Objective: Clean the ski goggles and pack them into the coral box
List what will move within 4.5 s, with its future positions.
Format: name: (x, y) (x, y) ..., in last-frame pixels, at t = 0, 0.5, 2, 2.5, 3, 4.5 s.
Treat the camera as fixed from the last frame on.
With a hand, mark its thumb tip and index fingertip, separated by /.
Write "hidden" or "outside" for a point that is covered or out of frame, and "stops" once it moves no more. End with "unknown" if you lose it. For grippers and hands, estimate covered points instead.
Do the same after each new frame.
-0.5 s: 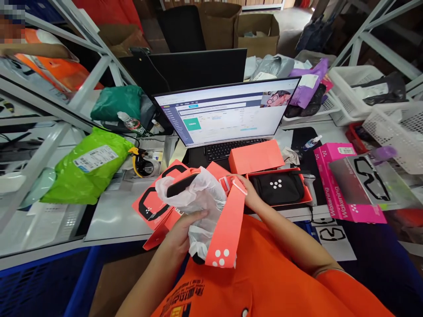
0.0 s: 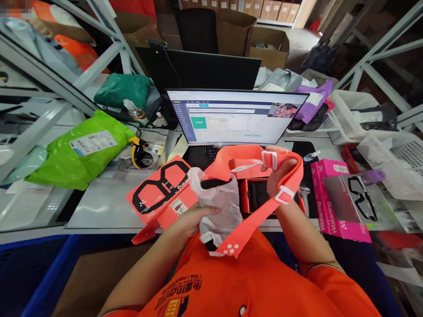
coral-strapped ski goggles in white tissue wrap: (219, 210) (219, 203) (230, 214) (221, 217) (219, 214) (278, 194)
left hand: (221, 211)/(220, 202) (223, 198)/(226, 196) (232, 212)/(238, 204) unknown
right hand: (285, 157)/(263, 148) (253, 234)/(231, 233) (235, 184)/(237, 184) (225, 201)/(219, 199) (224, 222)/(218, 214) (342, 193)/(306, 171)

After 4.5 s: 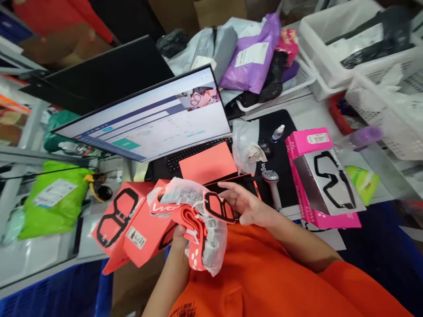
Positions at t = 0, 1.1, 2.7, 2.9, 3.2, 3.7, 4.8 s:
coral-strapped ski goggles in white tissue wrap: (193, 222) (202, 220) (302, 211) (301, 210) (305, 214) hidden (234, 225)
translucent white bag with yellow warning sticker: (245, 143) (245, 143) (244, 147) (246, 147) (245, 135) (193, 181) (184, 190)
left hand: (184, 227)/(196, 219) (190, 217)/(192, 200) (248, 126)/(245, 121) (248, 123)/(246, 122) (239, 115)/(237, 121) (153, 163)/(151, 165) (198, 218)/(203, 219)
right hand: (237, 227)/(218, 188) (198, 230)/(210, 186) (293, 222)/(301, 207) (293, 223)/(297, 214) (298, 226)/(297, 217) unknown

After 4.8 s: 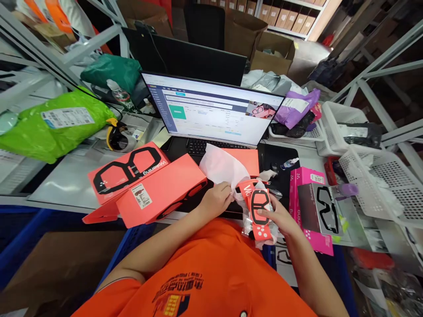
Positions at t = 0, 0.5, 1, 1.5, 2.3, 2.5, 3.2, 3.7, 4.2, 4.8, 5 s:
coral-strapped ski goggles in white tissue wrap: (258, 210) (253, 212) (254, 212) (251, 218) (255, 205) (254, 206) (246, 210) (239, 214) (234, 214) (229, 213) (229, 213)
translucent white bag with yellow warning sticker: (222, 167) (224, 173) (227, 172) (218, 182) (253, 179) (249, 180) (239, 184) (237, 188) (243, 186) (226, 193) (225, 192)
left hand: (232, 193)/(233, 196) (235, 200)/(233, 204) (242, 206)/(241, 207) (244, 201)/(241, 205) (235, 205)/(232, 196) (232, 201)/(230, 196) (235, 213)/(232, 202) (221, 208)/(220, 207) (221, 216)/(223, 221) (210, 227)/(216, 233) (212, 226)/(215, 231)
right hand: (256, 210)/(257, 194) (251, 215)/(255, 196) (251, 209)/(257, 187) (242, 212)/(251, 179) (261, 203)/(254, 196) (259, 204)/(251, 197) unknown

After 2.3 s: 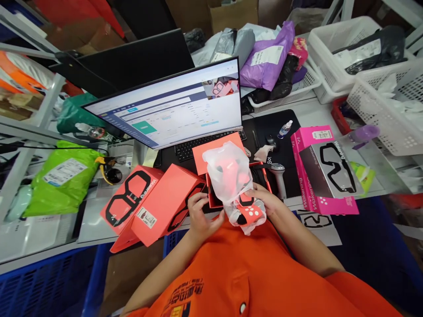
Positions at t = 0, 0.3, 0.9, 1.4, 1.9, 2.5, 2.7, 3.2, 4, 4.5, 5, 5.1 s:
coral-strapped ski goggles in white tissue wrap: (241, 198) (242, 198) (234, 206) (228, 212) (224, 212) (221, 213) (224, 211) (220, 209) (217, 205) (211, 208) (210, 214) (209, 212)
translucent white bag with yellow warning sticker: (228, 173) (228, 174) (214, 185) (218, 187) (225, 182) (212, 194) (214, 192) (216, 193) (216, 200) (197, 196) (198, 201) (198, 200)
left hand: (221, 205)/(210, 199) (219, 200)/(215, 197) (217, 216)/(212, 205) (207, 212)/(204, 212) (211, 219)/(215, 223) (206, 232)/(213, 235) (208, 230)/(213, 233) (201, 221)/(202, 231) (195, 211)/(196, 220) (192, 227)/(192, 237) (196, 243)/(196, 253) (197, 244)/(198, 253)

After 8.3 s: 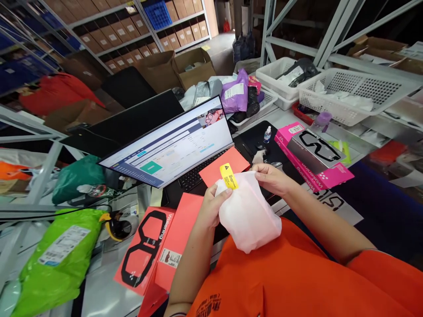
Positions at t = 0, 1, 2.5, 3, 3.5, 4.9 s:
coral-strapped ski goggles in white tissue wrap: (250, 218) (271, 212) (274, 212) (273, 209) (273, 215) (245, 214)
translucent white bag with yellow warning sticker: (248, 212) (268, 207) (271, 209) (271, 206) (273, 209) (247, 206)
left hand: (235, 189)/(234, 184) (250, 187)/(250, 183) (237, 195)/(237, 197) (242, 201)/(244, 205) (267, 247)/(263, 242) (239, 232)/(219, 221)
right hand: (256, 174)/(256, 179) (262, 162)/(262, 172) (265, 169)/(263, 177) (274, 170)/(270, 178) (293, 197)/(291, 204) (278, 170)/(275, 178)

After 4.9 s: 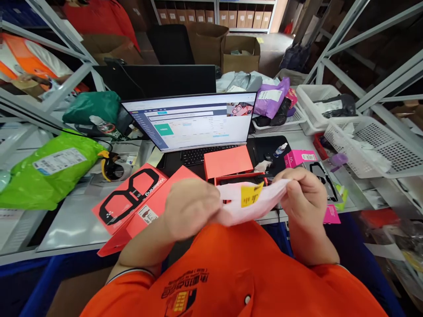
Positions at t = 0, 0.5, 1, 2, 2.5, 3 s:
coral-strapped ski goggles in white tissue wrap: (243, 207) (250, 220) (228, 200) (234, 212) (220, 226) hidden
translucent white bag with yellow warning sticker: (247, 202) (251, 211) (229, 196) (234, 212) (220, 226) hidden
right hand: (288, 184)/(280, 190) (282, 176)/(275, 180) (256, 174)/(252, 177) (235, 220)/(215, 193) (242, 248)/(223, 213) unknown

